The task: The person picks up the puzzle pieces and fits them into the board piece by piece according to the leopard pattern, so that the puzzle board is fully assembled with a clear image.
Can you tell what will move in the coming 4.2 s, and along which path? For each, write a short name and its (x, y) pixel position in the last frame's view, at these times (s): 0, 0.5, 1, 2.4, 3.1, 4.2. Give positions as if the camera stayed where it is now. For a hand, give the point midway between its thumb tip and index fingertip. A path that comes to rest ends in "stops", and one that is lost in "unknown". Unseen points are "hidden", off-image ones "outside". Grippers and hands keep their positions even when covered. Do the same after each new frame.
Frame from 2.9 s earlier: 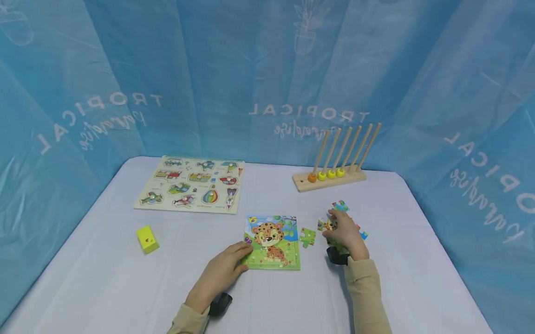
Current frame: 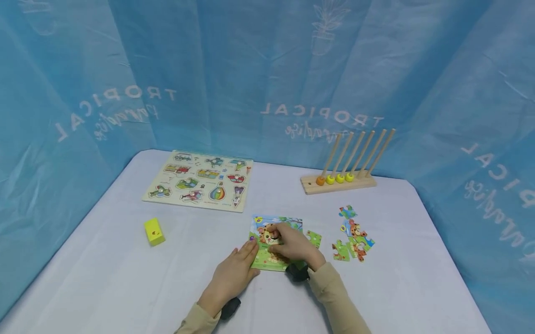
green and blue puzzle piece: (367, 242) (367, 242) (367, 242) (302, 243) (291, 236) (292, 241)
right hand: (263, 238) (262, 230) (312, 212) (293, 233) (280, 232) (341, 220)

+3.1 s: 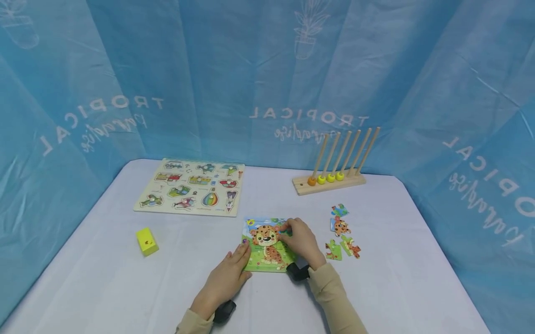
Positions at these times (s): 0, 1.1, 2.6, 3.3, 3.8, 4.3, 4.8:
right hand: (274, 234) (334, 219) (266, 225) (267, 222) (274, 217) (336, 210) (331, 208)

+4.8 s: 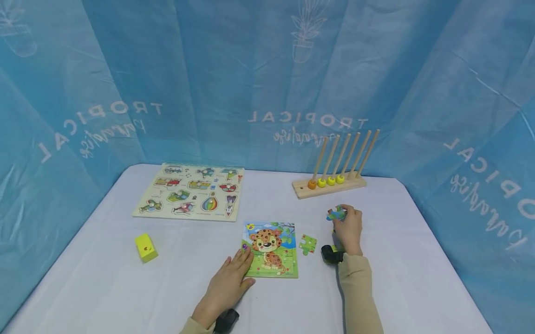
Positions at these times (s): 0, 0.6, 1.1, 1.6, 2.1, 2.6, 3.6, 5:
blue leafy corner puzzle piece: (337, 214) (288, 228) stops
leopard forehead and sky puzzle piece: (342, 233) (342, 233) (342, 233) (342, 233) (343, 232) (329, 220) (259, 229) (266, 231)
right hand: (331, 211) (282, 226) (278, 226) (298, 218) (336, 226) (316, 217) (249, 226) (296, 239)

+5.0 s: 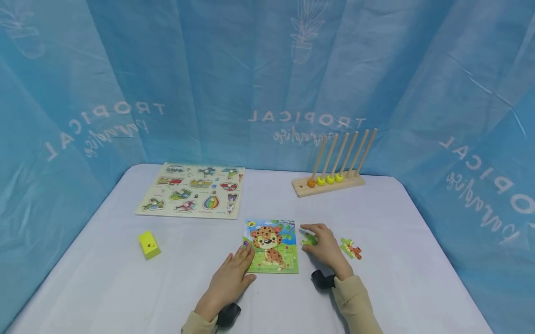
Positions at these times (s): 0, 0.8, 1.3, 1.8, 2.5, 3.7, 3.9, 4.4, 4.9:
green grass puzzle piece: (309, 240) (293, 240) (262, 259) (260, 262) stops
green leopard tail puzzle piece: (334, 251) (334, 251) (334, 251) (334, 251) (334, 251) (333, 249) (331, 247) (322, 237) (323, 233)
right hand: (296, 236) (290, 231) (259, 247) (255, 256) (252, 252) (328, 238) (321, 241) (313, 235) (314, 230)

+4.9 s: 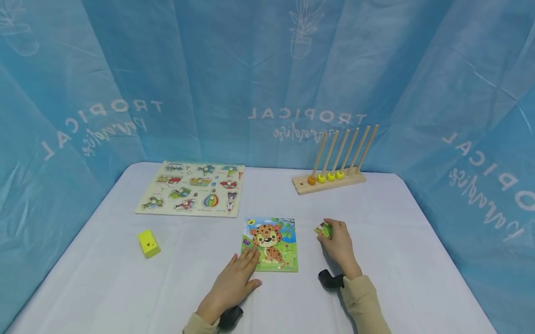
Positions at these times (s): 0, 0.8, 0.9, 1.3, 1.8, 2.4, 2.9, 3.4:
green leopard tail puzzle piece: (324, 231) (307, 242) (304, 242) (286, 257) stops
leopard body puzzle piece: (353, 247) (353, 247) (353, 247) (353, 247) (353, 247) (337, 242) (325, 237) hidden
right hand: (315, 228) (298, 230) (295, 230) (276, 247) (274, 248) (302, 232) (321, 235) unknown

